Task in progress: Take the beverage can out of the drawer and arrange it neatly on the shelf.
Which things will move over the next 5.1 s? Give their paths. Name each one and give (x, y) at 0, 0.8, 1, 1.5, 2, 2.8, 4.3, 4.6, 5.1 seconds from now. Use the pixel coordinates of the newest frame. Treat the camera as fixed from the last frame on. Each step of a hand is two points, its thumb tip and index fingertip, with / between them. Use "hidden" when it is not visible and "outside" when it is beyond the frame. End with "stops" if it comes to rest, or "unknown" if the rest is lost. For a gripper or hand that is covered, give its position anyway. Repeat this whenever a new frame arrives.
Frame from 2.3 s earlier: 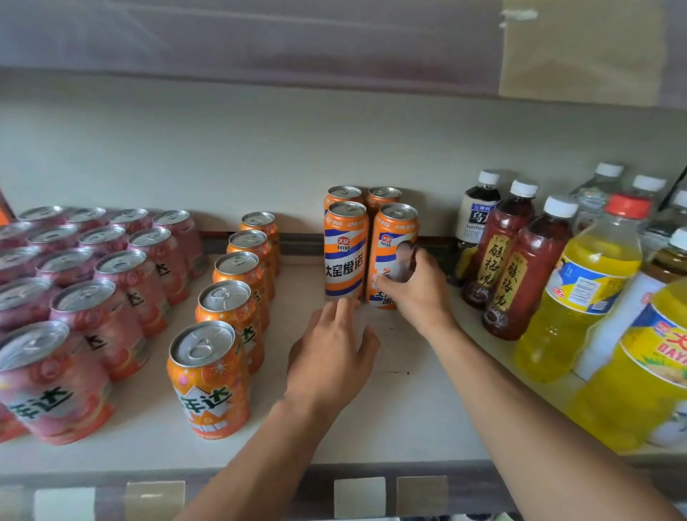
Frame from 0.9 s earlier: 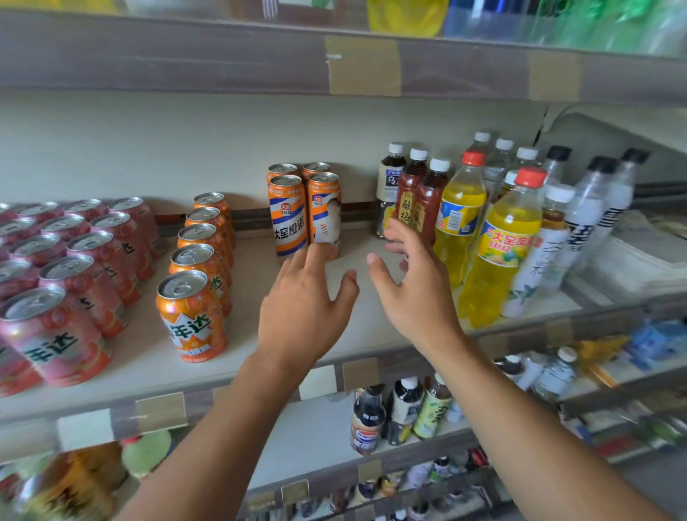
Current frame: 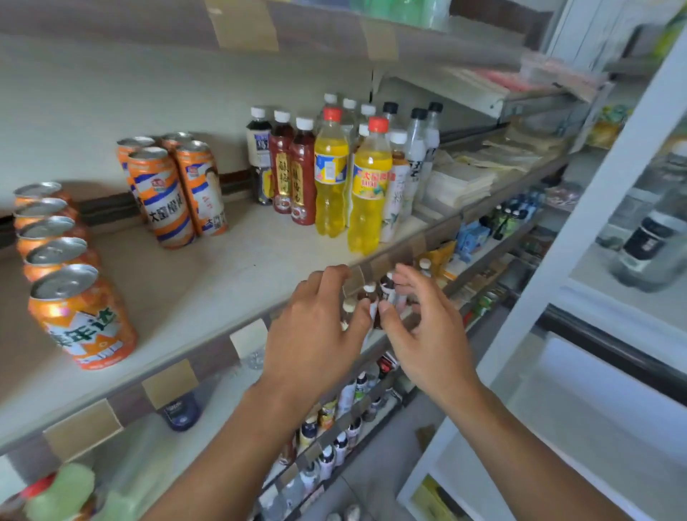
tall orange and blue soda can: hidden outside outside outside outside (394, 456) (235, 218) (212, 205) (181, 210)
left hand: (367, 299)/(352, 272) (351, 499)/(345, 483) outside/(346, 514) outside/(350, 517) outside (393, 513)/(372, 430) (260, 275)/(212, 228) (204, 270)/(184, 253) (183, 267)/(177, 260)
right hand: (382, 302)/(394, 263) outside/(386, 498) outside outside/(374, 519) outside (402, 462)/(410, 397) (221, 257)/(240, 218) (203, 238)/(222, 204) (174, 237)/(194, 210)

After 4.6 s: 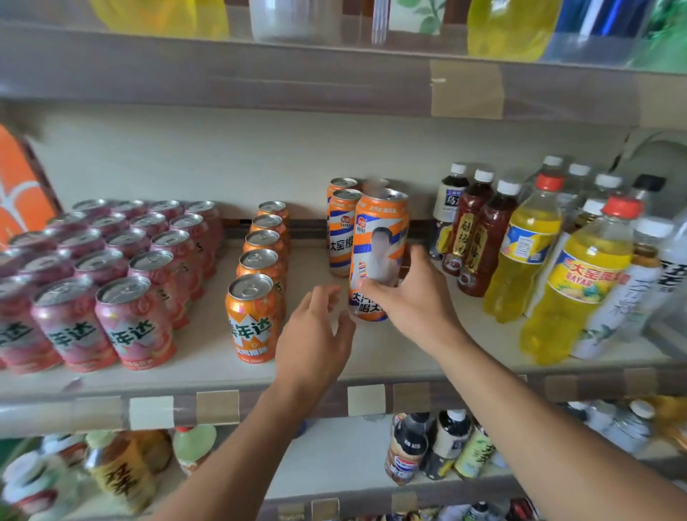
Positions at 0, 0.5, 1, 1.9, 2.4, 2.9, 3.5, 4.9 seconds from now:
tall orange and blue soda can: (377, 256) (354, 249) stops
left hand: (348, 313)/(339, 290) (334, 301)/(332, 292) (340, 298)/(335, 289) (342, 300)/(335, 289) (359, 292)/(349, 268) (419, 313)/(411, 286) (466, 489)/(471, 456) outside
right hand: (358, 283)/(387, 255) (339, 270)/(364, 250) (334, 272)/(358, 256) (335, 277)/(358, 253) (385, 285)/(398, 257) (442, 328)/(462, 290) (481, 516)/(497, 466) outside

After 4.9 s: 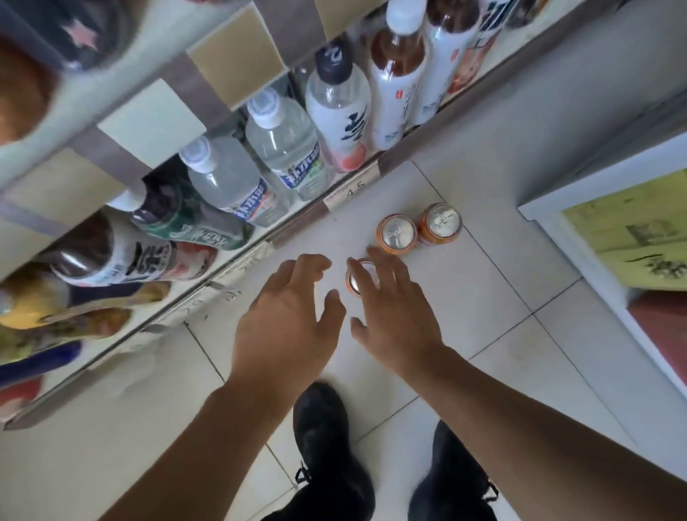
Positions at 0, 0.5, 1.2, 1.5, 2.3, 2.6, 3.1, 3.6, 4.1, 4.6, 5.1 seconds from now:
right hand: (355, 326)/(355, 267) (374, 306)/(353, 263) unknown

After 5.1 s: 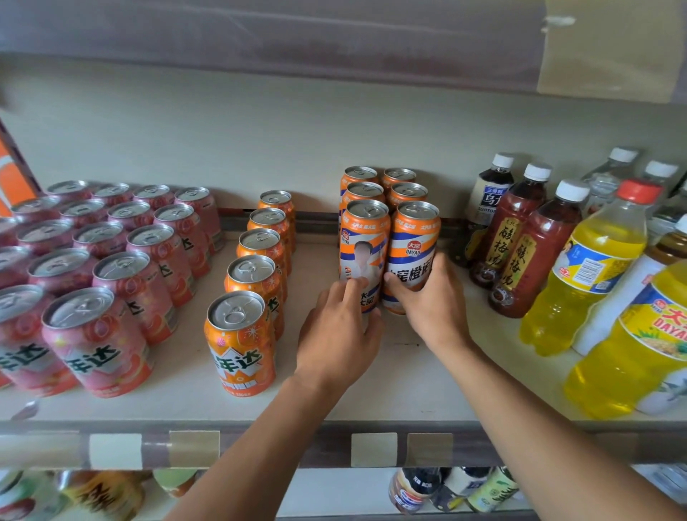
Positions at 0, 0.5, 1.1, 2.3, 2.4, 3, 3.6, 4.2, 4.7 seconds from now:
left hand: (376, 308)/(365, 285) (379, 308)/(369, 284) (430, 333)/(417, 298) outside outside outside outside outside outside
right hand: (387, 277)/(417, 259) (389, 283)/(424, 259) (446, 323)/(481, 275) outside outside outside outside outside outside

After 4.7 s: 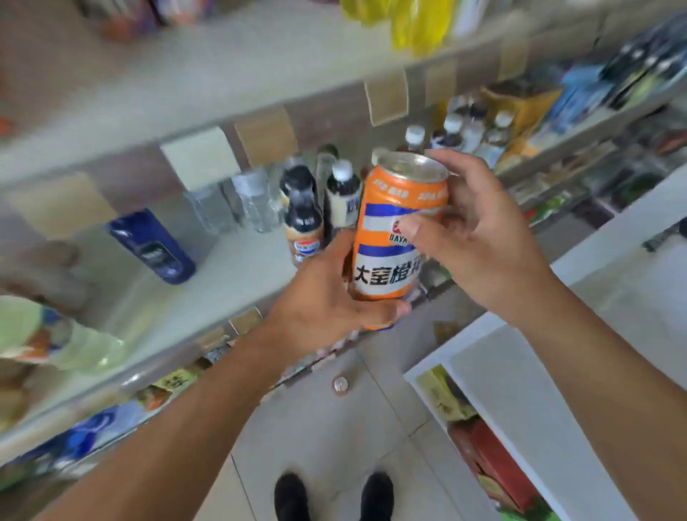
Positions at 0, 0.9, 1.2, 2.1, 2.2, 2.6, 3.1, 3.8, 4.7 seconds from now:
tall orange and blue soda can: (393, 238) outside outside outside outside outside outside outside outside
left hand: (397, 309)/(381, 244) (130, 16)/outside outside (66, 19)/outside (71, 22)/outside (69, 21)/outside (65, 14)/outside (127, 79)/(122, 40) (324, 401)/(326, 389)
right hand: (401, 215)/(421, 149) outside outside outside outside outside outside (219, 45)/(244, 14) (341, 399)/(351, 381)

